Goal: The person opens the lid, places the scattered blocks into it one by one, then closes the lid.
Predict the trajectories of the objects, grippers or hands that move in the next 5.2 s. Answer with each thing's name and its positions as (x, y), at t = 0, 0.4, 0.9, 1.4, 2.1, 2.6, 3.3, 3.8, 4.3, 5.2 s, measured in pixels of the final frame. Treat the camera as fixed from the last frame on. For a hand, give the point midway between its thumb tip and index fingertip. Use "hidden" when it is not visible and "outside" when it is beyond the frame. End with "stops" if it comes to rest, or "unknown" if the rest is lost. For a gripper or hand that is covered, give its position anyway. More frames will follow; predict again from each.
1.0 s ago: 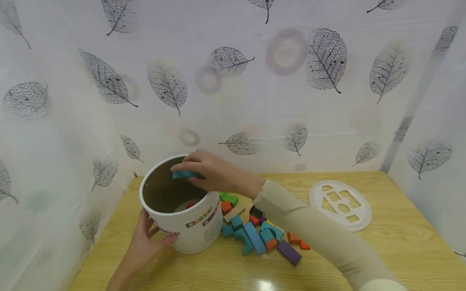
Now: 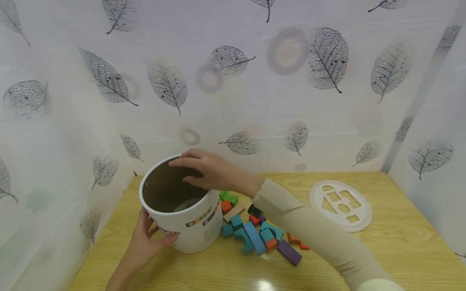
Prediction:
dark purple rectangular block: (289, 252) (289, 252) (289, 252) (288, 254) (288, 251) (289, 252) (295, 212) (289, 203) (253, 177) (192, 169)
right hand: (177, 174) (210, 172) (265, 204) (281, 251) (284, 255) (284, 258) (291, 217) (284, 207) (249, 182) (186, 172)

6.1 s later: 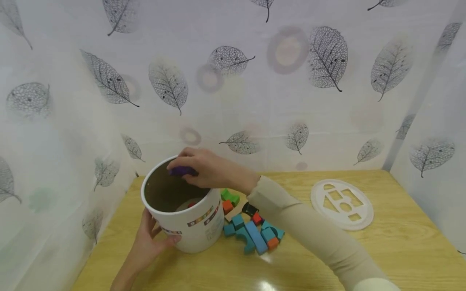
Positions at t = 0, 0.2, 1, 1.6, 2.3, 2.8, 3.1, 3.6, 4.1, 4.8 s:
orange rectangular block: (297, 228) (297, 228) (297, 228) (297, 228) (297, 228) (297, 228) (298, 230) (300, 232) (299, 224) (291, 212)
right hand: (175, 174) (175, 175) (173, 177) (204, 165) (280, 206) (291, 229) (292, 236) (297, 240) (295, 230) (287, 220)

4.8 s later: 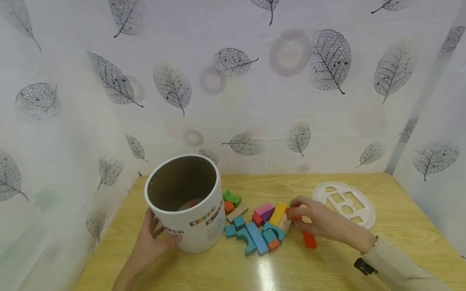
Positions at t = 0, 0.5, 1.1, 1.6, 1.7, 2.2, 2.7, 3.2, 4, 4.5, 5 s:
orange rectangular block: (293, 213) (274, 194) (256, 170) (229, 167) (223, 167) (197, 168) (184, 170) (181, 172) hidden hidden hidden
right hand: (289, 221) (274, 203) (254, 179) (229, 176) (223, 177) (198, 176) (183, 178) (181, 179) (192, 174) (250, 178) (290, 219)

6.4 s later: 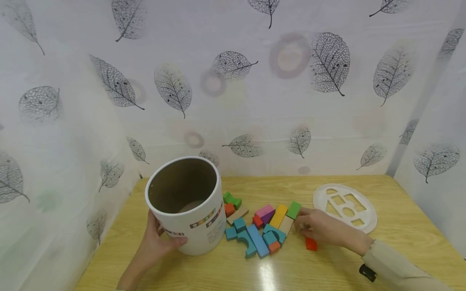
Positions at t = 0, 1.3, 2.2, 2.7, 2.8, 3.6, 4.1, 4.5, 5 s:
small natural wood cube: (299, 225) (277, 188) (235, 160) (205, 164) (201, 166) (178, 173) (181, 173) (184, 177) hidden
right hand: (299, 232) (276, 194) (234, 167) (206, 170) (201, 171) (178, 179) (181, 179) (184, 179) (222, 173)

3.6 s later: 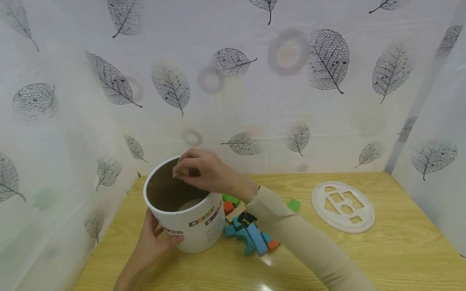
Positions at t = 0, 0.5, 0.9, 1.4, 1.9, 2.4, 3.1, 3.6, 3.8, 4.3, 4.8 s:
red-orange rectangular block: (309, 239) (309, 239) (309, 239) (309, 239) (309, 239) (310, 236) (311, 239) (310, 238) (310, 236) (306, 226) (301, 217)
right hand: (177, 177) (179, 178) (182, 178) (221, 172) (279, 211) (303, 243) (305, 247) (305, 245) (305, 243) (303, 235) (298, 226)

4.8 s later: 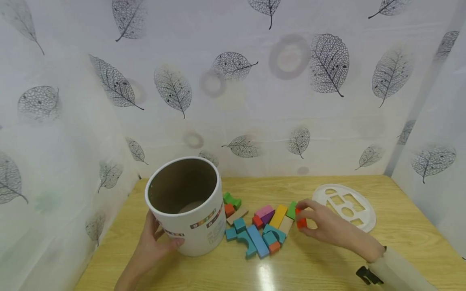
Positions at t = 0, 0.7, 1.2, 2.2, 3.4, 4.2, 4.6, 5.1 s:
red-orange rectangular block: (301, 218) (279, 198) (265, 188) (220, 169) (182, 171) hidden hidden hidden
right hand: (298, 228) (277, 209) (264, 198) (218, 179) (178, 181) (190, 173) (217, 169) (254, 191)

